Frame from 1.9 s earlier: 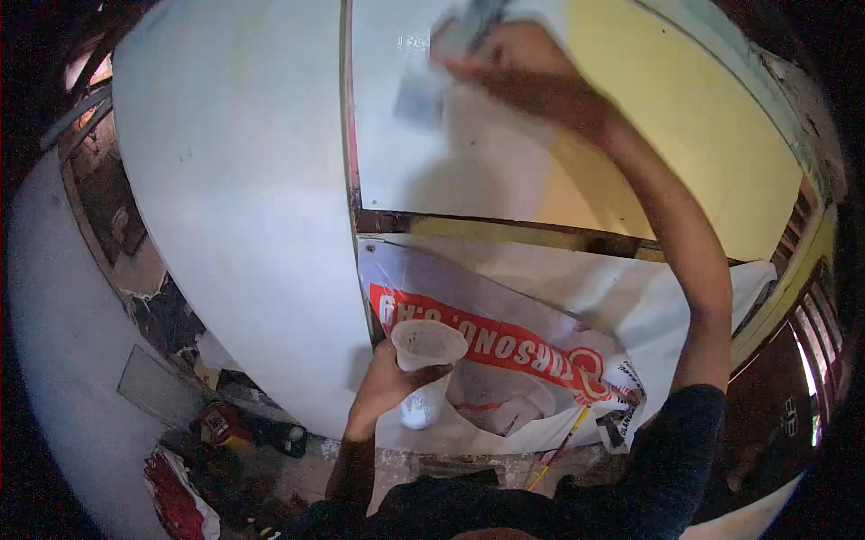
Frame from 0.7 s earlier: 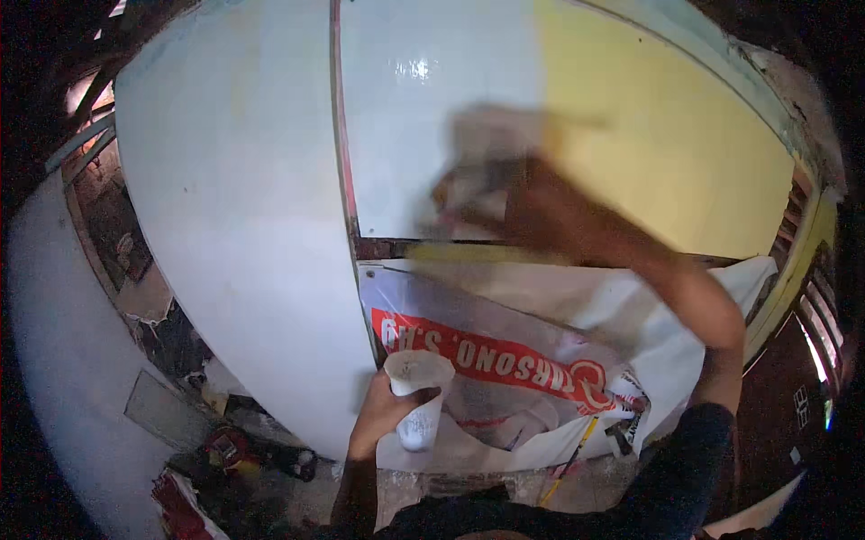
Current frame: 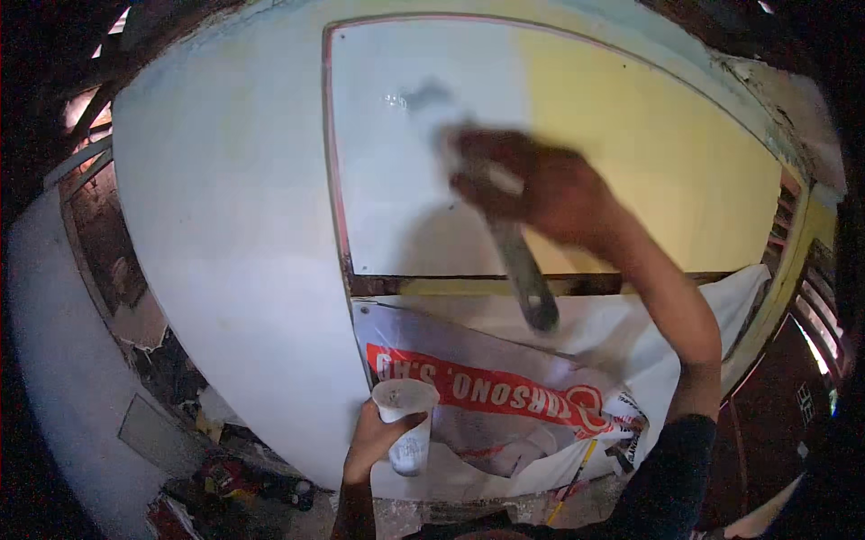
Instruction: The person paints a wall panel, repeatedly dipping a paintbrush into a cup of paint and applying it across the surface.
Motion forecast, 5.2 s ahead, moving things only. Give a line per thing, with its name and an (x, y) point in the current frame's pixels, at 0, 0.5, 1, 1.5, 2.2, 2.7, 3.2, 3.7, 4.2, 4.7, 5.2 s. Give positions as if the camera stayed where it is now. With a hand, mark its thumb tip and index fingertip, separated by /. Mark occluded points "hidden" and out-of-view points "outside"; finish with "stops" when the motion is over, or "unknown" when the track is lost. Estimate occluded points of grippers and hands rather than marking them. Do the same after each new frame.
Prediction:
paintbrush: (489, 196) (485, 119) (380, 108) (631, 157) (594, 412) (601, 450) (618, 469) (608, 486) (607, 488) (619, 504) (617, 503)
plastic paint cup: (407, 423) (423, 419) (443, 416) (448, 418) (491, 426) (532, 447) (551, 456) (565, 463) (571, 476) (591, 478) (591, 488)
left hand: (423, 410)/(414, 390) (443, 411)/(433, 385) (461, 422)/(449, 384) (464, 428)/(453, 388) (507, 448)/(496, 409) (546, 469)/(542, 433) (560, 478)/(565, 437) (566, 474)/(584, 434) (566, 482)/(592, 451) (586, 489)/(612, 456) (586, 496)/(614, 466)
right hand: (486, 197)/(455, 179) (500, 115)/(459, 94) (414, 110)/(391, 107) (613, 155)/(618, 138) (615, 398)/(613, 399) (611, 440)/(616, 440) (617, 472)/(621, 466) (585, 504)/(618, 477) (584, 497)/(621, 471) (596, 517)/(629, 487) (596, 506)/(622, 483)

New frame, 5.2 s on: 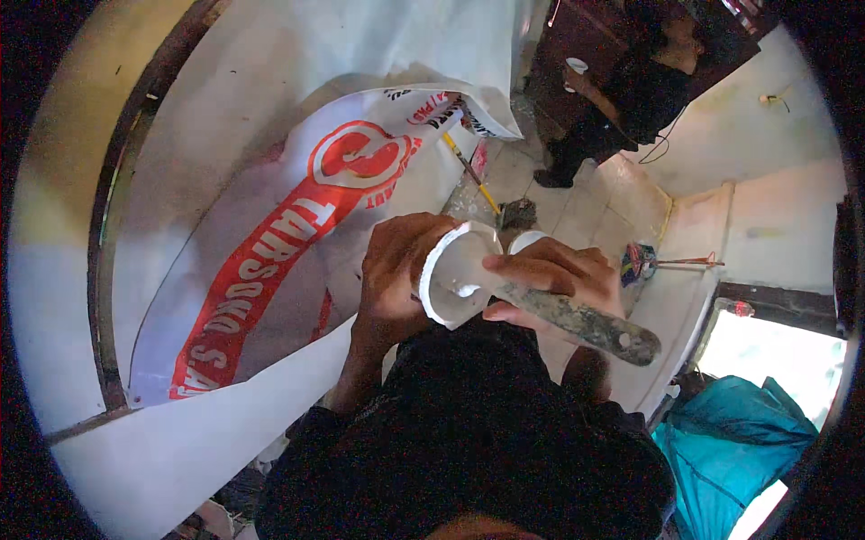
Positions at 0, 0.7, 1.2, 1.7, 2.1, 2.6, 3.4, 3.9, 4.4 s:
paintbrush: (514, 292) (545, 259) (532, 246) (460, 315) (463, 326) (482, 343) (534, 234) (423, 218) (245, 176)
plastic paint cup: (459, 275) hidden hidden hidden (373, 304) (410, 286) (360, 240) (275, 291) (202, 324)
right hand: (487, 310)/(491, 266) (552, 302)/(568, 247) (539, 289)/(550, 230) (440, 337)/(431, 289) (477, 334)/(434, 299) (469, 348)/(462, 320) (576, 261)/(583, 221) (474, 222)/(474, 193) (261, 133)/(273, 106)

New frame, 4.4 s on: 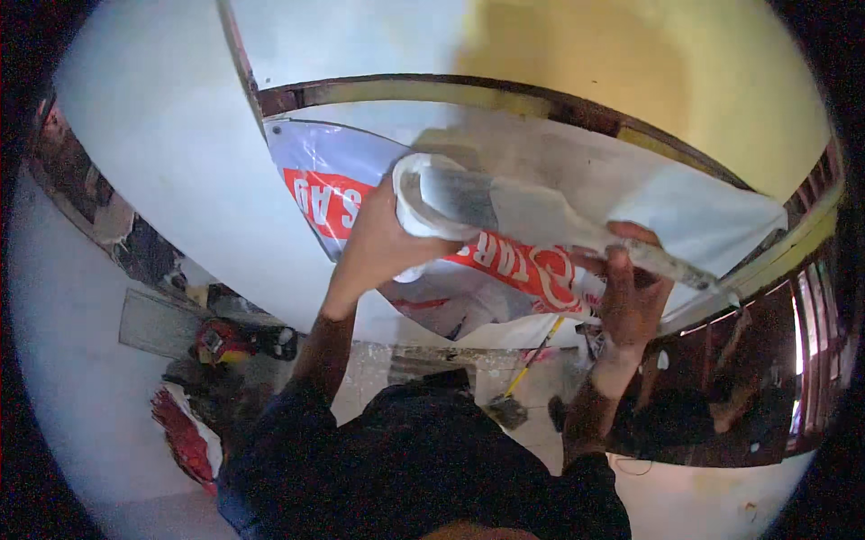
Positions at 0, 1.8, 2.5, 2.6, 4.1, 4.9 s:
paintbrush: (574, 229) hidden (502, 24) (500, 27) outside (478, 60)
plastic paint cup: (427, 211) (407, 153) (407, 148) (405, 148) (409, 149) (396, 149)
left hand: (465, 236)/(442, 166) (432, 132)/(415, 110) (428, 123)/(415, 99) (426, 123)/(415, 99) (429, 120)/(414, 99) (427, 129)/(413, 97)

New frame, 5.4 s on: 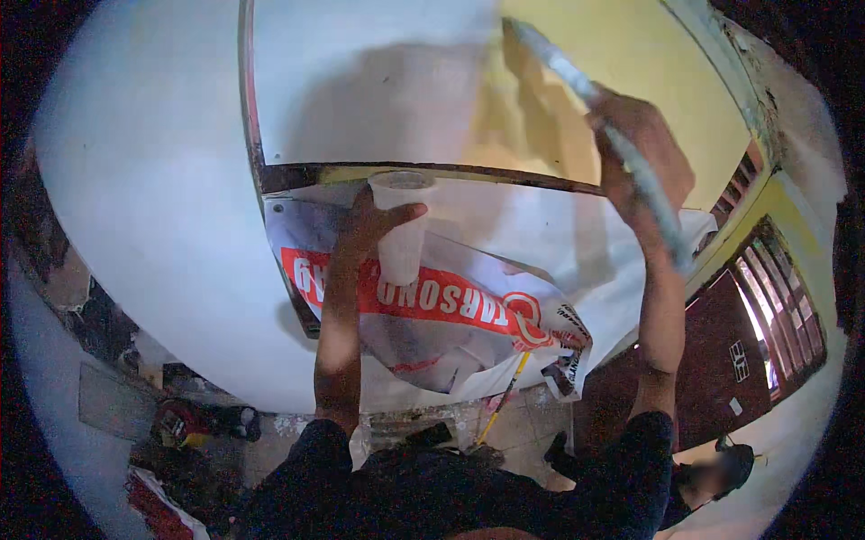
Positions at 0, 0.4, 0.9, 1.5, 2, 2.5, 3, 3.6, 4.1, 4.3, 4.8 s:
paintbrush: (601, 111) (577, 157) (544, 202) (566, 242) (585, 225) (620, 57) (500, 228) (505, 149) (536, 95) (548, 73) (585, 41)
plastic paint cup: (400, 224) (403, 225) (404, 225) (408, 221) (404, 232) (413, 254) (408, 253) (405, 253) (416, 254) (410, 255) (409, 256)
left hand: (417, 206)/(401, 181) (426, 210)/(411, 184) (430, 205)/(407, 179) (439, 192)/(417, 173) (435, 222)/(406, 190) (442, 254)/(416, 213) (431, 246)/(404, 212) (432, 246)/(404, 211) (431, 255)/(409, 219) (425, 256)/(410, 226) (432, 250)/(409, 211)
right hand: (586, 138)/(579, 114) (570, 170)/(570, 165) (553, 218)/(561, 214) (581, 257)/(586, 250) (601, 244)/(612, 235) (618, 80)/(617, 59) (519, 268)/(495, 239) (529, 170)/(499, 142) outside (557, 101)/(539, 62) (602, 55)/(604, 35)

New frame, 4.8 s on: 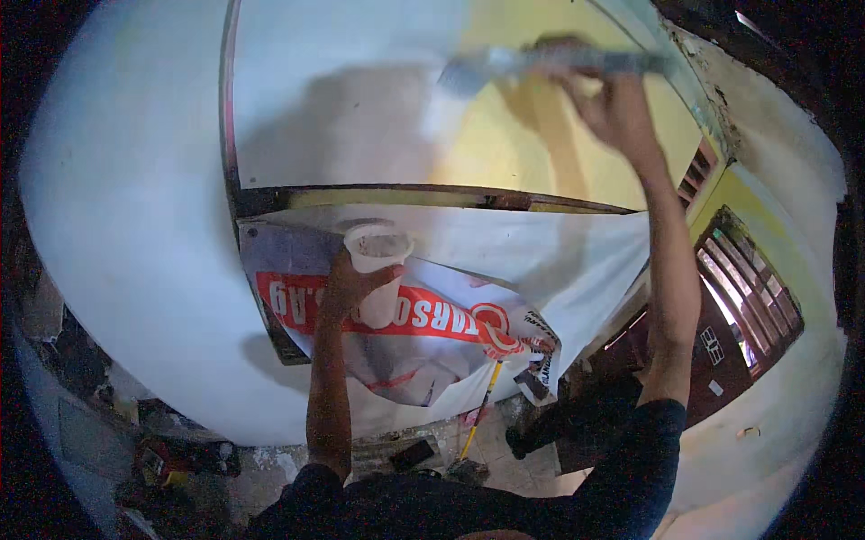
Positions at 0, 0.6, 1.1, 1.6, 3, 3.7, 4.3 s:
paintbrush: (541, 61) (541, 83) (488, 168) (501, 208) (508, 144) (529, 113) (470, 238)
right hand: (556, 73)/(558, 54) (537, 96)/(540, 77) (494, 189)/(496, 158) (505, 219)/(487, 195) (527, 170)/(515, 139) (544, 133)/(533, 110) (484, 263)/(470, 235)

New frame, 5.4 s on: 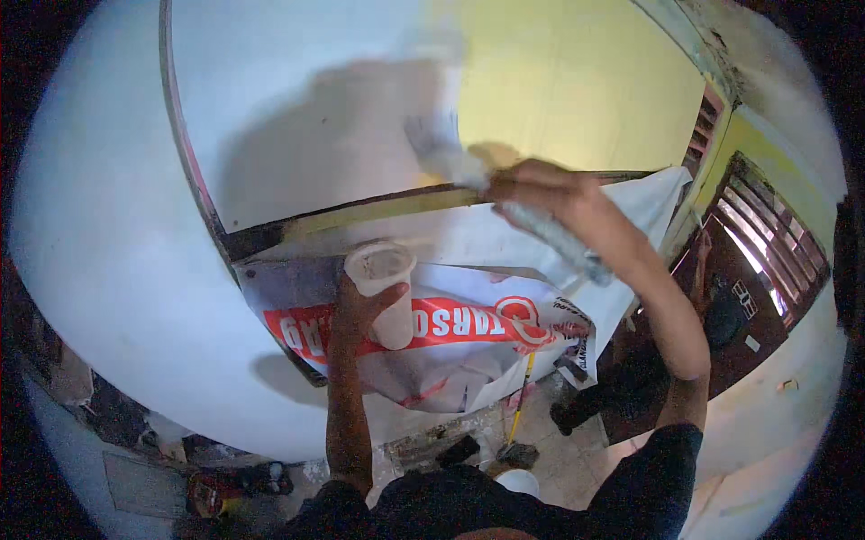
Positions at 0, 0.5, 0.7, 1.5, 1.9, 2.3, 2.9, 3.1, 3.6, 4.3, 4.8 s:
paintbrush: (497, 193) (506, 67) (506, 11) outside (475, 200) (489, 195) (512, 187) outside (549, 74) (573, 308) (562, 372)
plastic paint cup: (385, 290) (378, 296) (389, 290) (375, 296) (372, 292) (376, 296) (365, 297) (366, 298) (397, 290) (439, 348) (438, 356)
left hand: (405, 284)/(385, 246) (402, 287)/(383, 252) (396, 285)/(377, 252) (391, 286)/(375, 253) (383, 281)/(379, 247) (391, 281)/(371, 252) (374, 281)/(356, 257) (377, 284)/(358, 255) (411, 273)/(387, 248) (451, 361)/(426, 318) (448, 363)/(424, 325)
right hand: (514, 205)/(496, 180) outside (487, 13)/outside outside (494, 212)/(479, 192) outside (523, 209)/(498, 196) outside (547, 82)/(546, 66) (608, 297)/(609, 291) (587, 381)/(597, 364)

